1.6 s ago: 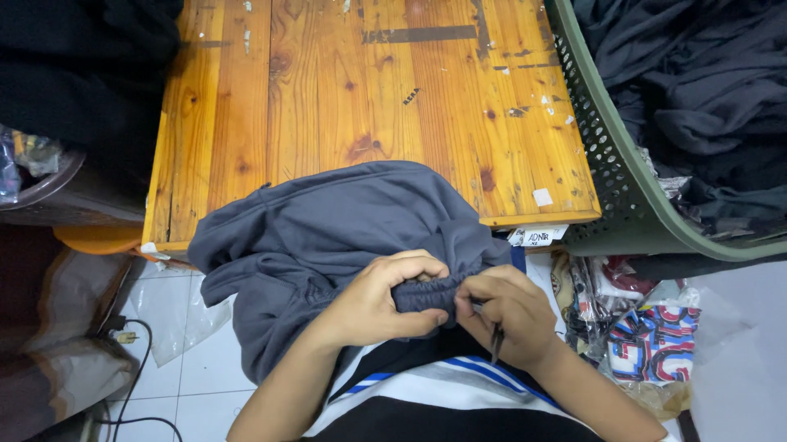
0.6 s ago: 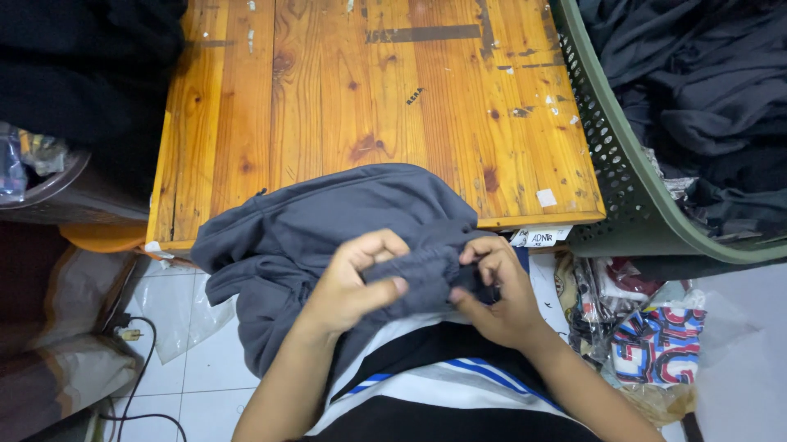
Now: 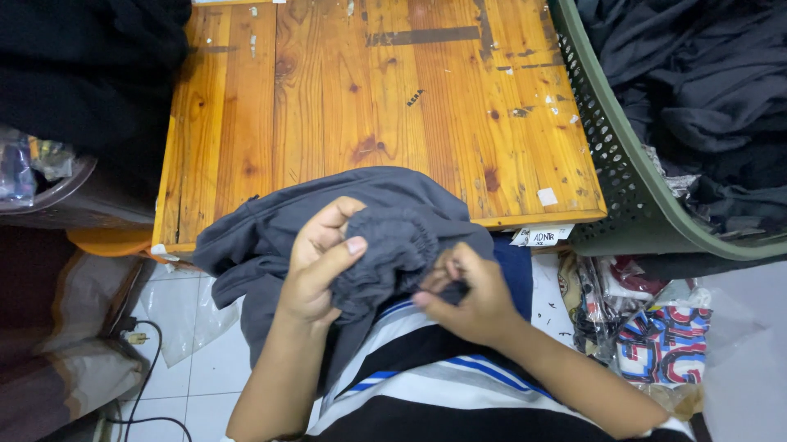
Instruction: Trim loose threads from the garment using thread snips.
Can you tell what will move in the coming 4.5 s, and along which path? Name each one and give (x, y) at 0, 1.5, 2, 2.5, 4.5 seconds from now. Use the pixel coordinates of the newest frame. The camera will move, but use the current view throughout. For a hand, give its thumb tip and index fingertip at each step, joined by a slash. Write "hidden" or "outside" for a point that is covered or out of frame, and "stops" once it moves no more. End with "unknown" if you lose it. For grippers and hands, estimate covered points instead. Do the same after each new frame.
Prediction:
gray elastic-waist pants: (344, 246) (367, 253) (374, 252) (362, 254) (370, 248)
thread snips: hidden (500, 178) hidden hidden (477, 164)
left hand: (360, 237)/(371, 217) (355, 167)/(364, 159) (349, 325)/(347, 287) (173, 321)/(187, 349) (159, 400)/(163, 403)
right hand: (420, 290)/(456, 282) (450, 161)/(483, 188) (571, 127)/(563, 122) (566, 202)/(577, 218) (526, 5)/(533, 1)

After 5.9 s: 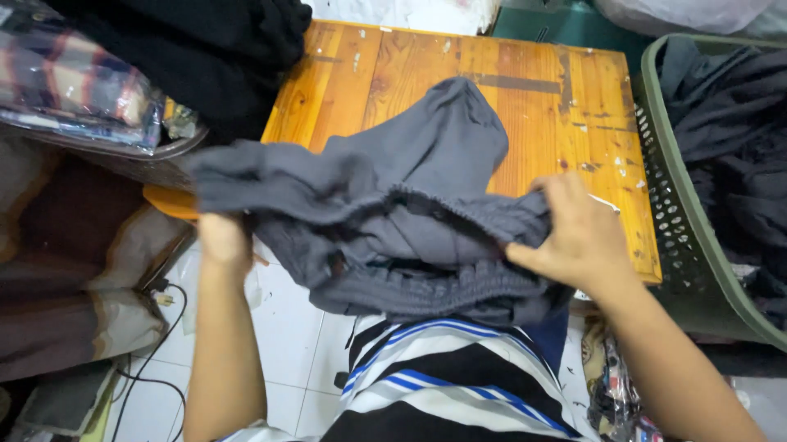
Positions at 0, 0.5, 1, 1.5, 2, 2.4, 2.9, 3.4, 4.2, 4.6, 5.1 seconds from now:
gray elastic-waist pants: (393, 209) (365, 269) (376, 242) (395, 47) (455, 143) (444, 140) (424, 133) (427, 157) (430, 172) (432, 158) (429, 161)
thread snips: (603, 203) (603, 203) (603, 203) (603, 203) (603, 203) (603, 203) (629, 229) (553, 303) (566, 268) (576, 240) (583, 226)
left hand: (146, 184)/(150, 170) (192, 124)/(181, 105) (210, 85)/(184, 57) (223, 105)/(185, 59) (287, 280)/(286, 236) (316, 269)/(285, 240) (475, 231)/(474, 188) (406, 272)/(412, 270) (467, 265)/(476, 246) (481, 266)/(478, 240) (512, 280)/(505, 255)
right hand: (511, 251)/(539, 189) (491, 288)/(482, 278) (473, 203)/(460, 208) unknown

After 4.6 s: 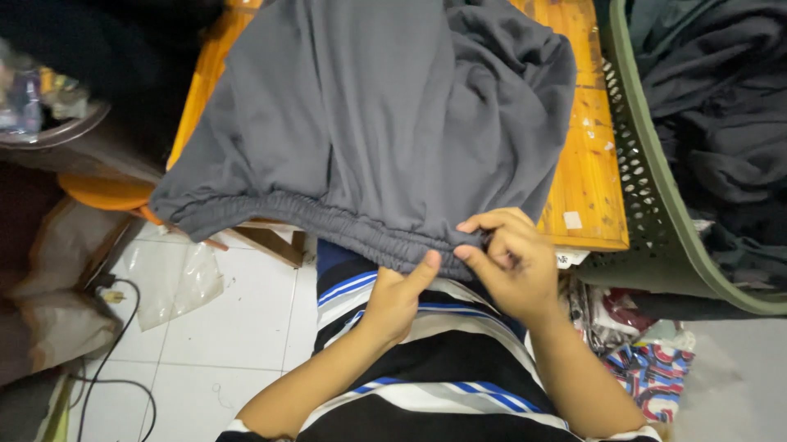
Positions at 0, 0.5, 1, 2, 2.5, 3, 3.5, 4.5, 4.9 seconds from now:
gray elastic-waist pants: (375, 135) (373, 138) (392, 119) (389, 116) (389, 119) (387, 120) (389, 121) (388, 134) (388, 134)
thread snips: (510, 259) (520, 219) (570, 278) (571, 279) (561, 308) (538, 336) (552, 248) (549, 260) (516, 325)
left hand: (435, 250)/(432, 221) (466, 265)/(459, 238) (452, 255)/(436, 218) (455, 256)/(444, 275) (470, 274)/(472, 263) (454, 258)/(446, 278) (475, 267)/(473, 237) (457, 254)/(452, 232) (462, 259)/(449, 245)
right hand: (454, 246)/(504, 277) (464, 225)/(513, 238) (499, 246)/(547, 283) (503, 252)/(538, 287) (507, 259)/(533, 302) (478, 293)/(516, 318) (484, 234)/(528, 257) (556, 273)/(517, 273) (485, 292)/(484, 294)

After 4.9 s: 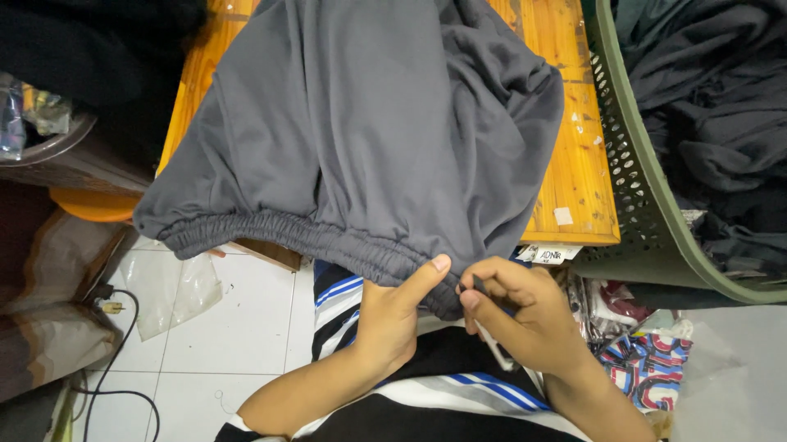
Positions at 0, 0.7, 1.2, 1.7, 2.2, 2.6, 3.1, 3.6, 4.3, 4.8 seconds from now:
thread snips: (489, 329) (489, 285) (486, 283) (488, 284) (495, 294) (505, 288) hidden hidden hidden (476, 281)
left hand: (443, 259)/(430, 245) (442, 258)/(428, 262) (444, 260)/(429, 273) (444, 259)/(429, 267) (443, 261)/(429, 253) (440, 257)/(429, 244) (446, 276)/(439, 282) (485, 338)/(456, 300) (468, 292)/(466, 269) (424, 265)/(432, 268)
right hand: (465, 293)/(465, 295) (461, 288)/(479, 294) (459, 286)/(476, 295) (458, 280)/(482, 293) (480, 259)/(485, 267) (452, 290)/(474, 269) (472, 272)/(481, 285) (483, 263)/(486, 280) (467, 261)/(480, 275) (484, 295)/(468, 256)

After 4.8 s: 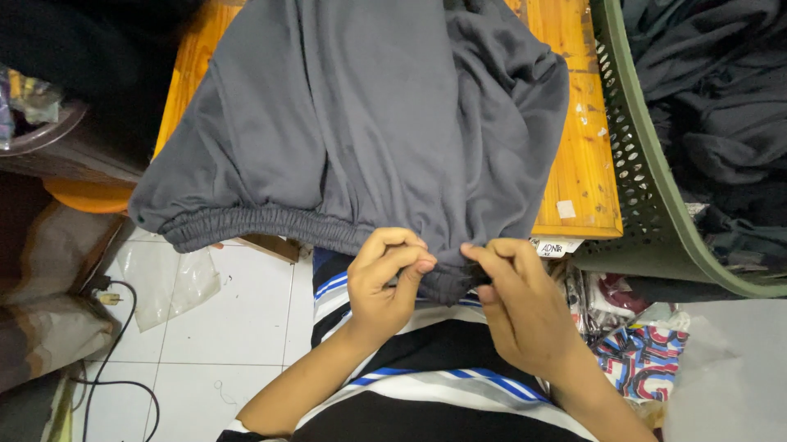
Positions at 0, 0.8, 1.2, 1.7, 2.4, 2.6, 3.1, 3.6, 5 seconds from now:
gray elastic-waist pants: (365, 133) (363, 137) (362, 136) (362, 135) (367, 132) (365, 129) (376, 126) (380, 127) (382, 130)
thread snips: (477, 274) (450, 272) (448, 273) (452, 274) (495, 269) (506, 268) (510, 311) (508, 311) (499, 334)
left hand: (425, 257)/(432, 259) (425, 261)/(434, 263) (424, 262)/(434, 269) (404, 264)/(417, 268) (422, 308)/(426, 294) (434, 278)/(440, 271) (453, 287)/(413, 297) (456, 290)/(433, 274) (470, 289)/(455, 287)
right hand: (486, 287)/(470, 247) (459, 281)/(457, 269) (463, 281)/(456, 272) (462, 280)/(463, 267) (462, 252)/(465, 255) (472, 251)/(476, 248) (472, 289)/(476, 285) (491, 282)/(484, 293) (473, 297)/(483, 311)

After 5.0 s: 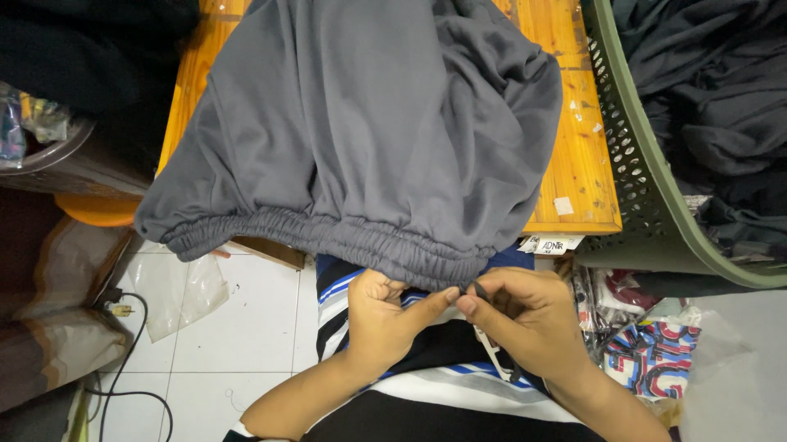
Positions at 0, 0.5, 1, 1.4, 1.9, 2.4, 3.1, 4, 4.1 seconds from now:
thread snips: (488, 334) (487, 332) (483, 329) (511, 331) (479, 278) hidden hidden (501, 315) (497, 319)
left hand: (458, 290)/(443, 289) (457, 293)/(451, 282) (456, 291)/(450, 279) (449, 287)/(438, 277) (447, 289)/(420, 264) (450, 287)/(436, 276) (450, 288)/(436, 276) (439, 286)/(429, 272) (435, 284)/(426, 272)
right hand: (462, 298)/(472, 312) (459, 296)/(472, 312) (461, 295)/(467, 311) (515, 308)/(500, 299) (476, 290)/(478, 267) (467, 289)/(468, 268) (465, 285)/(467, 273) (475, 325)/(478, 283) (451, 324)/(469, 280)

